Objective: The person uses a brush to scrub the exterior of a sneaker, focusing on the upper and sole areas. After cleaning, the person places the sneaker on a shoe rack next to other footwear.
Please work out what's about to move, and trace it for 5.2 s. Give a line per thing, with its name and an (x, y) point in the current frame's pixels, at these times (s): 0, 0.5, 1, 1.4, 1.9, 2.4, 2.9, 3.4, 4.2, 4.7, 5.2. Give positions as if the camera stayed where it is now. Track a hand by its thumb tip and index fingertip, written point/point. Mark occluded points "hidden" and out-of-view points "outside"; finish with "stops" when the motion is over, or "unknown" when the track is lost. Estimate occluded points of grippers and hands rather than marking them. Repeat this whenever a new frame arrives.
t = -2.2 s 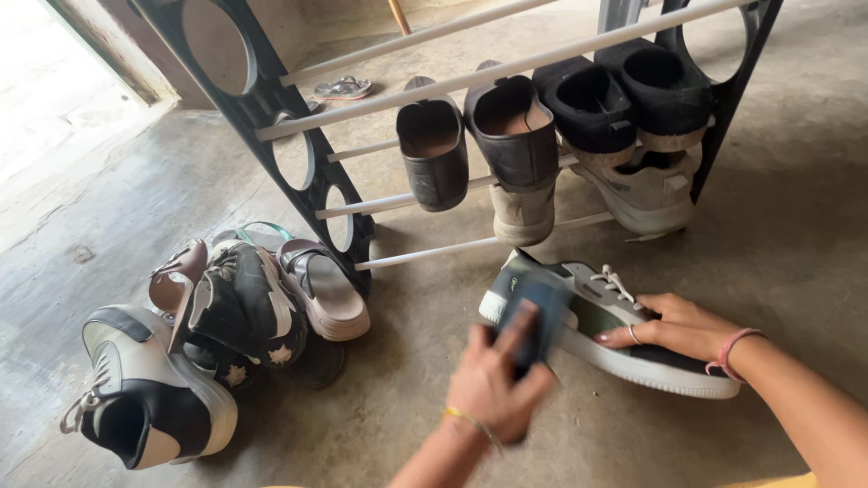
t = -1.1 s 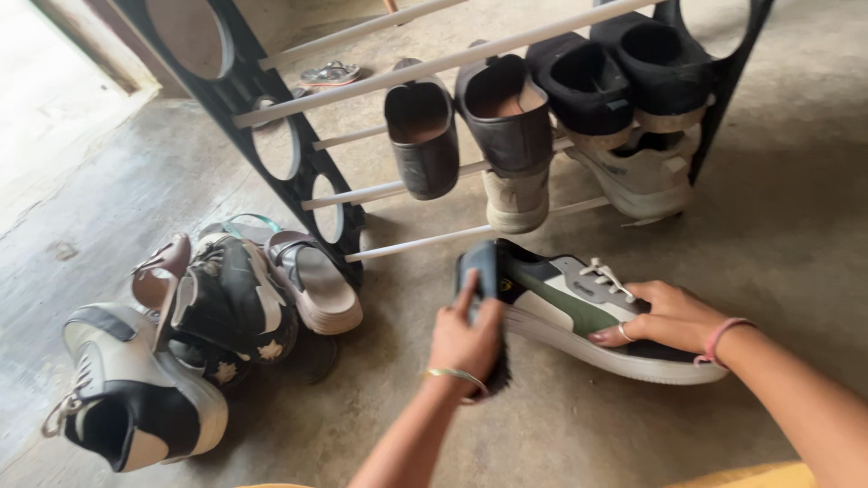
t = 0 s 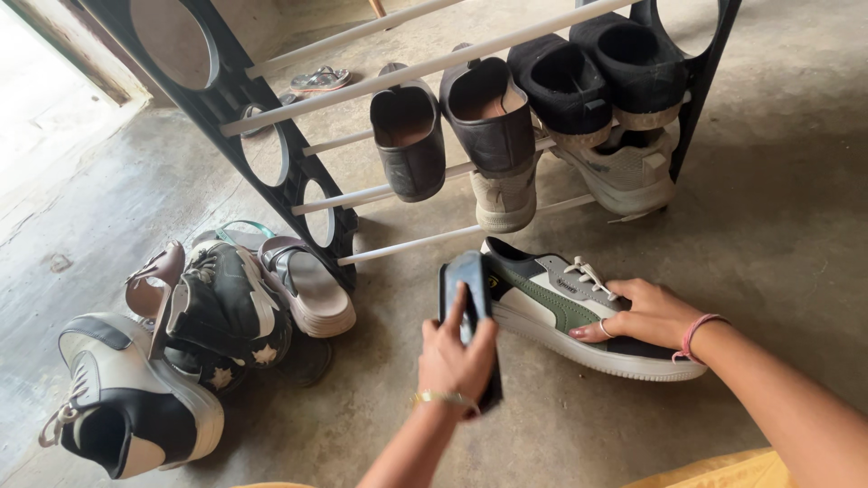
black shoe brush: (471, 332) (461, 332) (458, 332) (504, 338) (500, 357) (487, 346) (487, 340) (488, 338) (534, 371) (532, 365) (517, 358)
left hand: (492, 325)/(459, 286) (483, 319)/(451, 289) (477, 313)/(446, 285) (529, 358)/(498, 298) (522, 355)/(479, 315) (507, 335)/(467, 303) (505, 324)/(465, 292) (510, 326)/(472, 285) (558, 391)/(525, 314) (555, 377)/(518, 309) (543, 371)/(503, 306)
right hand: (577, 336)/(597, 309) (574, 334)/(598, 312) (573, 330)/(591, 311) (577, 327)/(595, 301) (576, 324)/(584, 312) (575, 325)/(586, 311) (576, 323)/(583, 312) (575, 316)/(584, 302) (584, 316)/(587, 305) (586, 315)/(583, 299) (582, 321)/(579, 302)

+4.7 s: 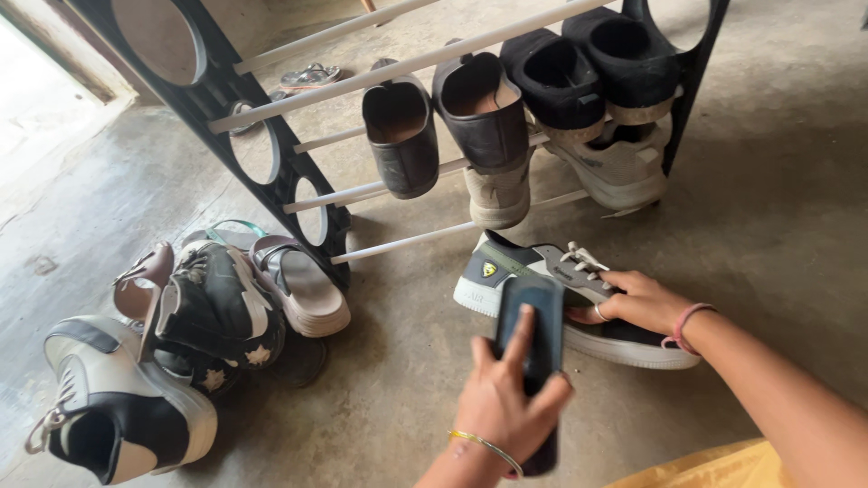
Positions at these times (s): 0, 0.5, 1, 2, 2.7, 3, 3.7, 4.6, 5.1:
black shoe brush: (528, 369) (512, 361) (432, 341) (450, 358) (450, 360) (449, 361) (470, 373) (470, 367) (469, 345)
white, black and green sneaker: (578, 304) (576, 306) (562, 310) (559, 351) (551, 380) (560, 352) (563, 345) (565, 343) (541, 340)
left hand: (550, 380)/(513, 312) (538, 375)/(497, 308) (430, 305)/(414, 296) (437, 310)/(449, 327) (442, 321)/(445, 325) (445, 323)/(436, 324) (496, 363)/(444, 325) (495, 362)/(443, 319) (475, 328)/(458, 305)
right hand: (580, 316)/(578, 300) (577, 322)/(573, 303) (578, 312)/(566, 256) (534, 377)/(569, 365) (594, 352)/(534, 349) (585, 320)/(567, 315) (573, 329)/(587, 323) (577, 322)/(564, 318) (604, 257)/(551, 313)

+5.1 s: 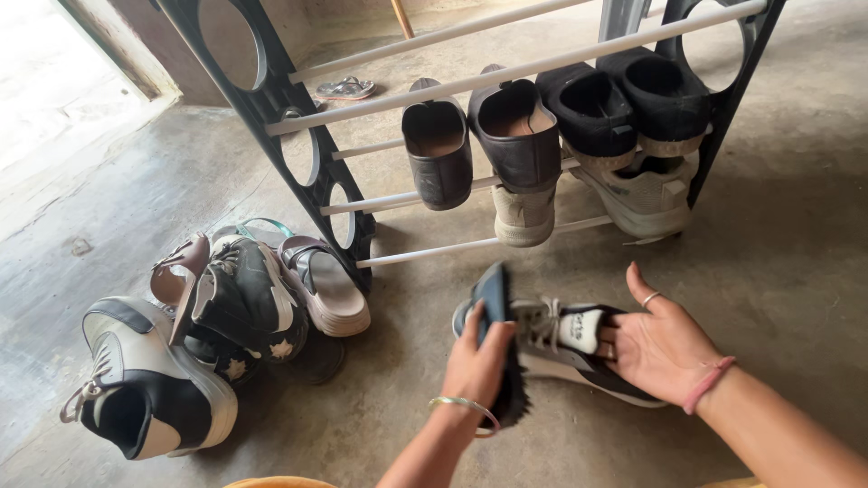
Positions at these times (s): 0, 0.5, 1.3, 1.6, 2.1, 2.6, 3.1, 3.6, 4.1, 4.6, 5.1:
black shoe brush: (498, 347) (569, 378) (547, 375) (555, 376) (557, 373) (477, 348) (524, 351) (513, 350) (550, 352) (539, 354) (535, 363)
white, black and green sneaker: (570, 347) (566, 336) (570, 337) (566, 336) (573, 337) (566, 332) (567, 327) (569, 333) (560, 336) (568, 327) (565, 334)
left hand: (507, 330)/(487, 308) (586, 391)/(564, 309) (560, 382)/(532, 314) (572, 374)/(539, 312) (565, 378)/(536, 320) (493, 334)/(463, 305) (539, 363)/(510, 310) (532, 359)/(500, 309) (554, 361)/(528, 311) (557, 361)/(524, 307) (554, 372)/(516, 311)
right hand: (638, 269)/(580, 321) (655, 238)/(587, 293) (652, 244)/(566, 302) (645, 245)/(569, 306) (643, 243)/(573, 303) (629, 255)/(558, 300) (632, 252)/(568, 299) (631, 261)/(571, 303) (622, 259)/(577, 312) (636, 241)/(575, 298) (621, 249)/(563, 302)

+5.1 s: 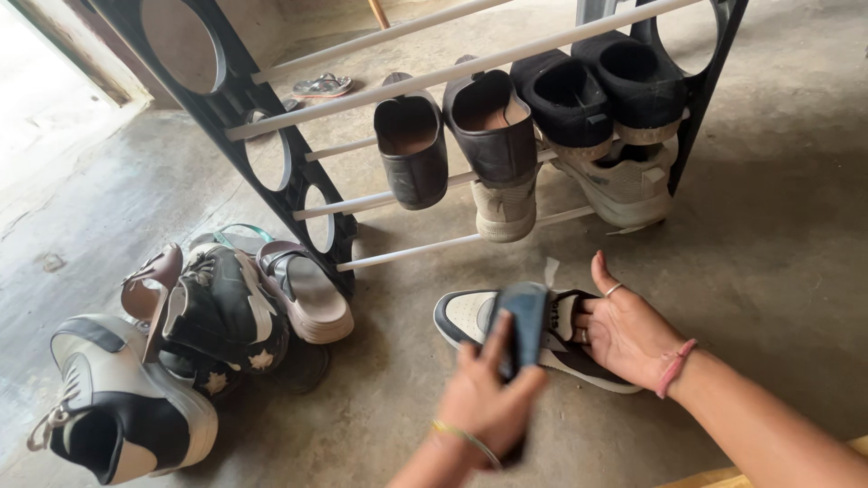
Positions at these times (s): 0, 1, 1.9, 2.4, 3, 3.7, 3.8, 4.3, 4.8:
black shoe brush: (515, 369) (491, 359) (494, 373) (478, 368) (462, 365) (489, 373) (451, 366) (456, 363) (467, 365)
left hand: (534, 377)/(497, 316) (509, 360)/(483, 309) (517, 374)/(487, 320) (502, 361)/(472, 310) (493, 355)/(459, 308) (511, 377)/(486, 326) (478, 355)/(456, 316) (479, 364)/(487, 358) (489, 350)/(449, 321)
right hand: (598, 251)/(543, 305) (606, 264)/(549, 310) (609, 256)/(543, 308) (608, 266)/(548, 315) (602, 264)/(544, 311) (607, 261)/(546, 311) (604, 258)/(541, 310) (598, 263)/(541, 309) (590, 265)/(537, 307)

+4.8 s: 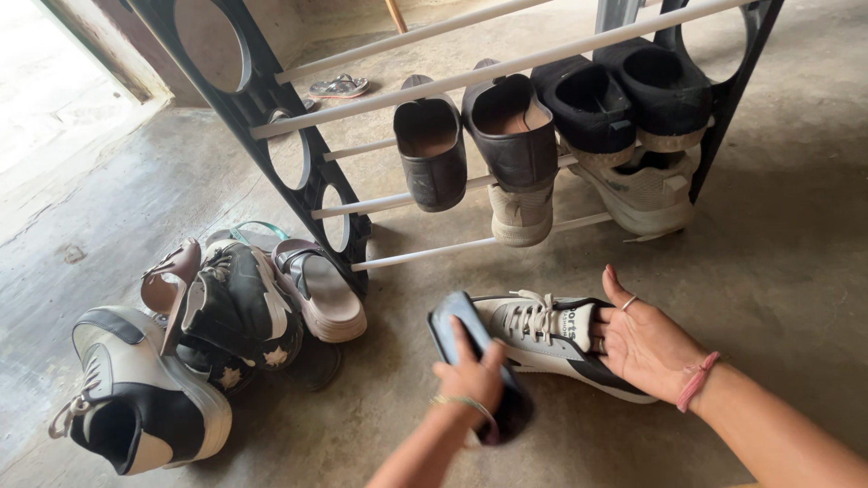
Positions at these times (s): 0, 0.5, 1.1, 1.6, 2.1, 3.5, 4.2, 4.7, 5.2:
black shoe brush: (479, 366) (497, 377) (540, 412) (549, 400) (513, 370) (461, 344) (453, 357) (475, 342) (550, 357)
white, black and green sneaker: (556, 343) (556, 342) (556, 341) (567, 342) (576, 306) (565, 303) (573, 302) (570, 304) (552, 303)
left hand: (502, 351)/(461, 321) (514, 347)/(457, 330) (551, 394)/(555, 373) (582, 409)/(531, 352) (536, 363)/(501, 307) (485, 327)/(452, 285) (475, 324)/(439, 297) (503, 330)/(462, 282) (571, 382)/(541, 289)
right hand: (611, 268)/(554, 310) (604, 273)/(555, 308) (597, 276)/(549, 308) (586, 292)/(568, 307) (575, 351)/(567, 330) (583, 366)/(562, 346) (595, 367)/(573, 351) (593, 370)/(561, 345) (585, 370)/(559, 342)

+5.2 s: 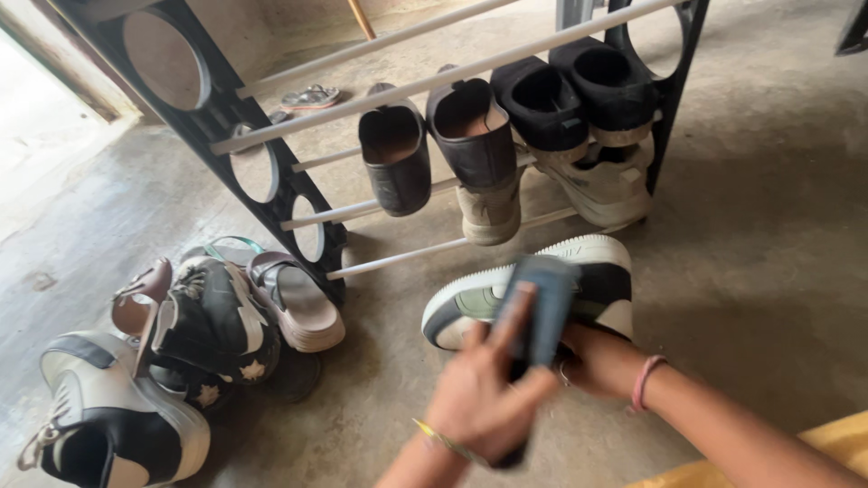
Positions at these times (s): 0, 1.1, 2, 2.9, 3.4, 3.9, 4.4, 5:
black shoe brush: (525, 352) (520, 375) (511, 384) (453, 369) (454, 366) (457, 367) (455, 357) (496, 376)
white, black and green sneaker: (532, 301) (550, 330) (541, 349) (541, 341) (543, 341) (544, 342) (546, 339) (544, 333)
left hand: (545, 375)/(514, 288) (543, 395)/(519, 321) (535, 388)/(502, 323) (484, 356)/(446, 311) (482, 350)/(444, 308) (483, 353)/(442, 312) (474, 338)/(430, 309) (514, 352)/(473, 331)
right hand: (566, 364)/(540, 339) (593, 241)/(527, 303) (574, 270)/(530, 331) (581, 261)/(530, 313) (582, 265)/(538, 312) (581, 266)/(538, 314) (577, 265)/(533, 308) (565, 267)/(530, 299)

